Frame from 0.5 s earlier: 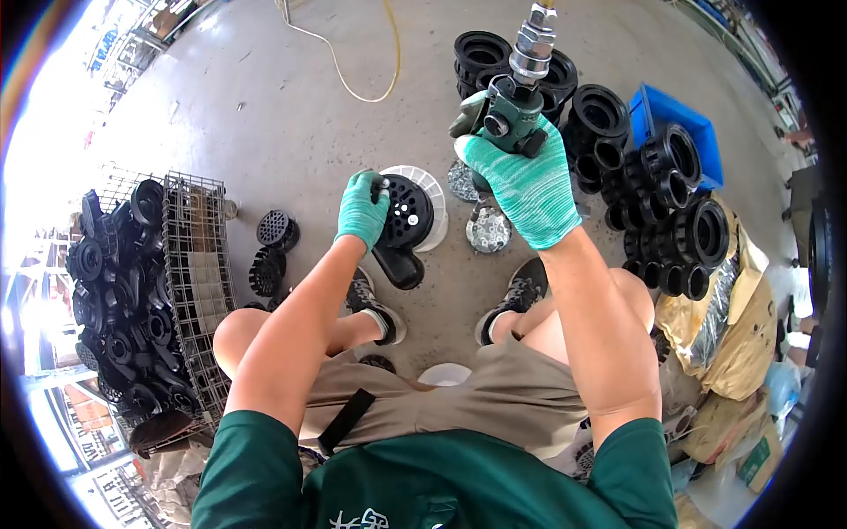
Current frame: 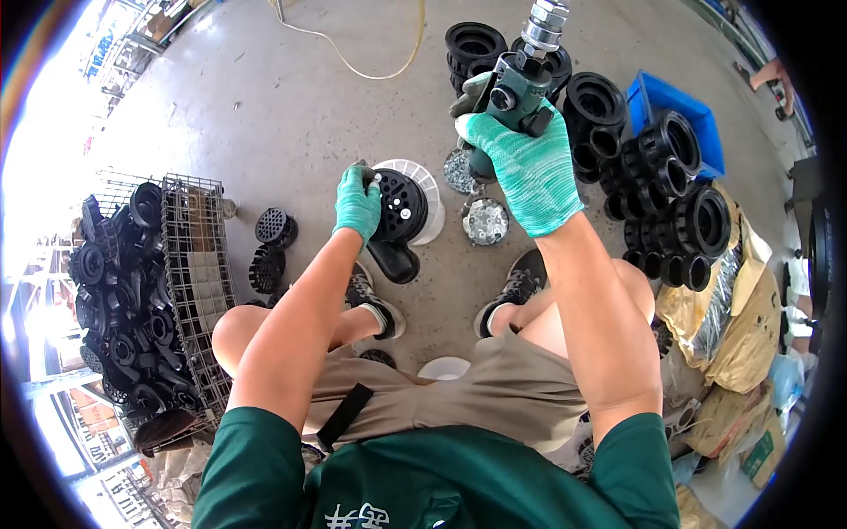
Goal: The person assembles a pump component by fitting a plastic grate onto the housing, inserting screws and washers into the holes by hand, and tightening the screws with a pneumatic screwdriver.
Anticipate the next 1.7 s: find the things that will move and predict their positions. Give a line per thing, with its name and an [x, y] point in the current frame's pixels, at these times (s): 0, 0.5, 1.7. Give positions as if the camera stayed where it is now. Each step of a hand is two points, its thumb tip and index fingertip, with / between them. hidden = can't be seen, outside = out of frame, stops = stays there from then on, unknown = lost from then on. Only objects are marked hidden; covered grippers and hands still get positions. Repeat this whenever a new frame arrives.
green pneumatic screwdriver: [513, 93] [522, 98] [458, 269]
left hand: [374, 185]/[372, 173] [404, 222]/[402, 206] [400, 219]/[400, 205]
right hand: [463, 119]/[470, 91] [475, 122]/[480, 98] [446, 262]/[454, 257]

